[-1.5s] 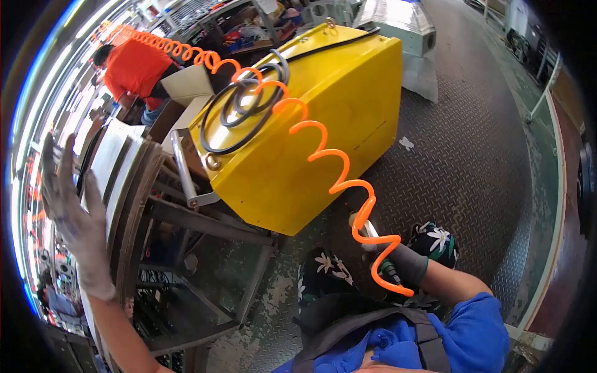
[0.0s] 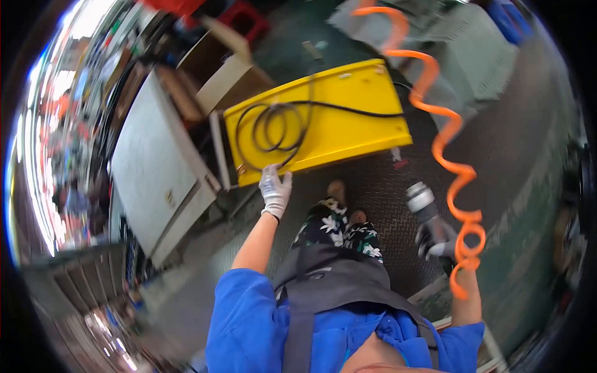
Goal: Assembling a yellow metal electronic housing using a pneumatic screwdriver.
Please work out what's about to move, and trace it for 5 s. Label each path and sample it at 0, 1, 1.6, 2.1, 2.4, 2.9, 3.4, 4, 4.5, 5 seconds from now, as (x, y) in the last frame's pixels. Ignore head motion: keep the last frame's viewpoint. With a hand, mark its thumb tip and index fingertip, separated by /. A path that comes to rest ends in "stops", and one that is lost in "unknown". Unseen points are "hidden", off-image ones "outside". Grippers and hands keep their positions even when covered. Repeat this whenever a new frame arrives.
pneumatic screwdriver with orange coiled hose: (429, 219) (420, 131) (434, 129) (438, 132) (435, 130) (409, 129) (359, 122) (358, 113) stops
yellow metal side panel: (331, 157) (337, 180) (345, 189) (340, 194) (337, 199) (335, 208) (337, 215) (338, 209) (342, 212) (335, 243)
left hand: (290, 172)/(277, 165) (241, 192)/(246, 195) (253, 195)/(259, 192) (252, 203)/(259, 200) (255, 215)/(261, 214) (254, 237)/(259, 236) (254, 230)/(258, 229) (256, 228)/(263, 228) (253, 237)/(262, 234) (267, 273)/(273, 270)
right hand: (427, 252)/(418, 226) (416, 141)/(417, 139) (437, 132)/(433, 135) (443, 133)/(439, 136) (444, 134)/(440, 136) (410, 156)/(412, 145) (346, 120)/(356, 125) (334, 161)/(344, 162) (346, 225)/(351, 212) (343, 274)/(351, 252)

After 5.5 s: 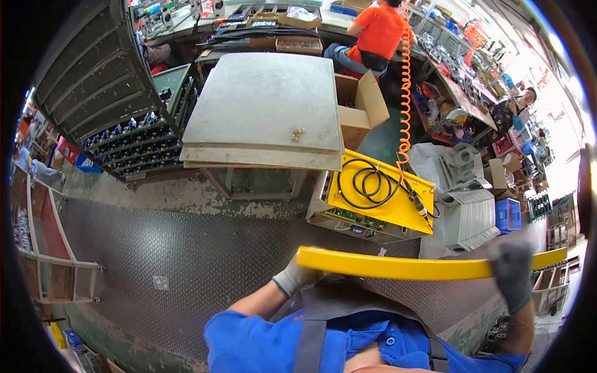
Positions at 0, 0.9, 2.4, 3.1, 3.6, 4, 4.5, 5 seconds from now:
pneumatic screwdriver with orange coiled hose: (416, 200) (416, 200) (416, 200) (416, 200) (437, 203) (469, 244) (458, 265) (436, 256)
yellow metal side panel: (424, 268) (299, 80) (270, 91) stops
left hand: (326, 268)/(330, 262) (204, 77)/(214, 71) (317, 137)/(320, 129) (392, 173)/(388, 182) (434, 177)/(431, 182) (494, 249)/(494, 246) (419, 192)/(414, 187) (420, 243)/(419, 244)
right hand: (487, 249)/(500, 261) (366, 41)/(379, 52) (360, 202)/(358, 207) (436, 291)/(429, 294) (464, 249)/(457, 254) (474, 233)/(472, 235) (470, 261)/(459, 249) (449, 255)/(439, 243)

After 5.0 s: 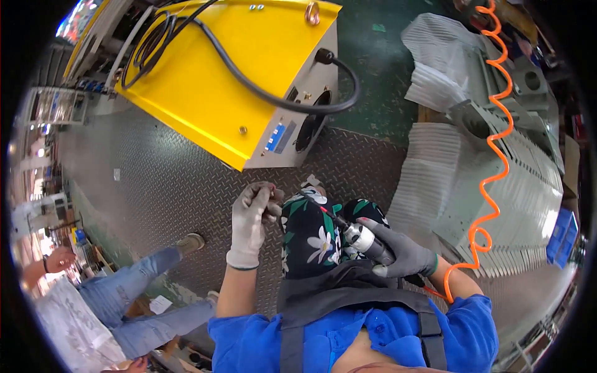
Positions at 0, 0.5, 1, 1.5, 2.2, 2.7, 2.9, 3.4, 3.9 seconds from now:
pneumatic screwdriver with orange coiled hose: (369, 244) (359, 228) (353, 228) (371, 224) (370, 207) (367, 177) (363, 170) (365, 169) (358, 170)
small brass screw: (273, 192) (286, 210) (303, 181) (326, 150) (308, 154) (304, 146) (297, 141) (298, 144) hidden
left hand: (267, 187)/(271, 187) (279, 202)/(287, 201) (324, 201)/(334, 200) (358, 191)/(367, 195) (334, 172)/(341, 175) (258, 166)/(260, 160) (268, 152)/(268, 140) (272, 149)/(272, 138) (271, 154)/(269, 143)
right hand: (376, 271)/(363, 219) (379, 255)/(357, 215) (364, 248)/(363, 217) (374, 241)/(366, 252) (380, 226)/(370, 220) (378, 203)/(381, 184) (372, 197)/(377, 178) (369, 196)/(375, 173) (363, 200)/(368, 178)

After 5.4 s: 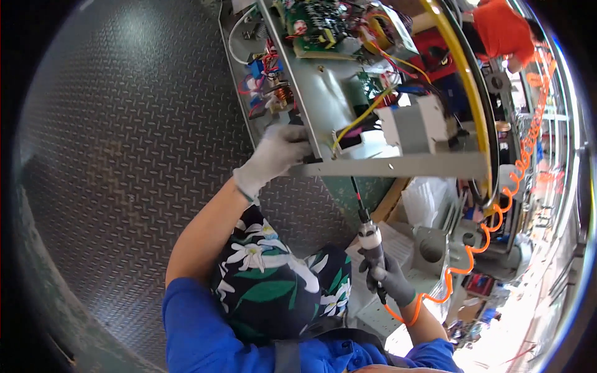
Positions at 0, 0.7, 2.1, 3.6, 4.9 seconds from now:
left hand: (313, 151)/(314, 146) (335, 153)/(336, 142) (319, 154)/(323, 131) (319, 152)/(324, 138) (324, 157)/(332, 152)
right hand: (372, 271)/(364, 254) (369, 279)/(363, 264) (375, 275)/(358, 257) (369, 263)/(356, 264) (364, 286)/(353, 270)

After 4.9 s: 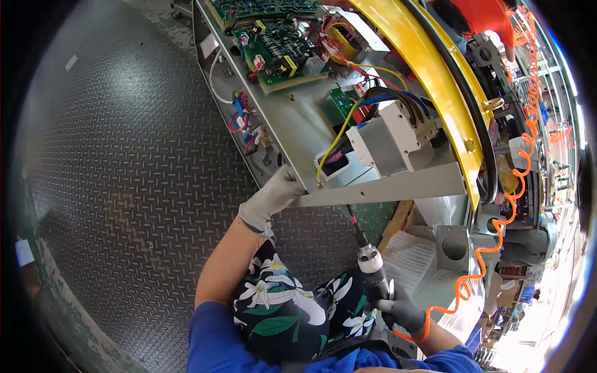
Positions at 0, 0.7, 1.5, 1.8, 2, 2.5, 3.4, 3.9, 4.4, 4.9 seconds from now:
left hand: (316, 187)/(324, 179) (315, 185)/(324, 179) (311, 183)/(316, 166) (309, 185)/(314, 166) (311, 184)/(315, 168) (315, 185)/(321, 178) (308, 186)/(315, 165) (307, 186)/(314, 167) (299, 184)/(305, 165) (282, 181)/(281, 159)
right hand: (378, 304)/(368, 287) (382, 295)/(370, 276) (397, 276)/(363, 293) (398, 275)/(366, 289) (381, 292)/(373, 289) (386, 276)/(379, 275) (388, 292)/(369, 279) (383, 290)/(369, 278) (377, 289)/(371, 273) (365, 297)/(368, 274)

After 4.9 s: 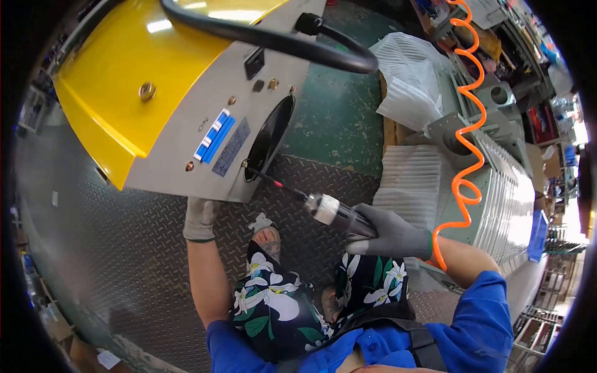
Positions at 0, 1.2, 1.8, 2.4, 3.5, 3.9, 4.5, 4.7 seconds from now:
pneumatic screwdriver with orange coiled hose: (340, 215) outside hidden hidden hidden hidden hidden hidden
left hand: (227, 180)/(217, 163) outside unknown

